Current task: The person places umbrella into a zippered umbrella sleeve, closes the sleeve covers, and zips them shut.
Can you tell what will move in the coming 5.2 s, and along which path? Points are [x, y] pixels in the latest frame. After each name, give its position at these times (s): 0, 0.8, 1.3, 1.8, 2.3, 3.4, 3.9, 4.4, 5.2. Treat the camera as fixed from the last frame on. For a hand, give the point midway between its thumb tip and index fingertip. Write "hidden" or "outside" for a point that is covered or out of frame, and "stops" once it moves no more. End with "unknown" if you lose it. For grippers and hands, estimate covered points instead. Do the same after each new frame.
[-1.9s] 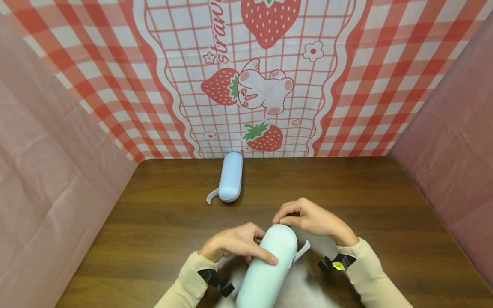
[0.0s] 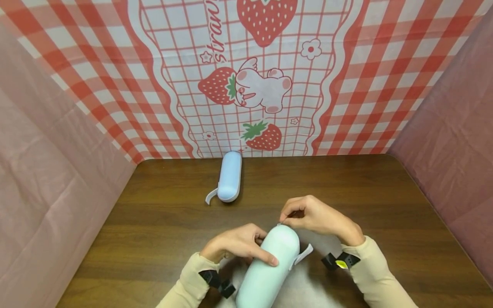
mint green zippered umbrella case: [268, 269] [267, 264] [267, 262] [267, 260] [266, 256] [267, 255] [267, 249] stops
left hand: [279, 257] [277, 248] [276, 245] [274, 241] [273, 236] [274, 235] [272, 231] [274, 229] [265, 250]
right hand: [286, 223] [290, 218] [290, 215] [293, 215] [294, 215] [298, 225] [289, 211] [276, 211] [280, 212]

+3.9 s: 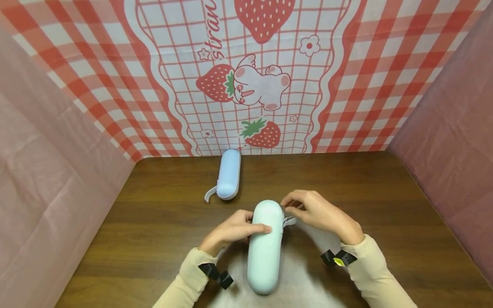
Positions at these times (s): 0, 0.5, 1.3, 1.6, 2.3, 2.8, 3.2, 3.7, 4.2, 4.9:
mint green zippered umbrella case: [266, 246] [264, 248] [264, 248] [264, 242] [277, 230] [280, 222] [279, 214] [272, 204] [267, 192] [263, 181]
left hand: [271, 228] [273, 227] [264, 247] [254, 242] [254, 220] [262, 201] [268, 190] [267, 182] [266, 181] [264, 173]
right hand: [288, 208] [275, 208] [279, 210] [289, 216] [307, 227] [302, 228] [295, 224] [284, 214] [277, 202] [271, 190]

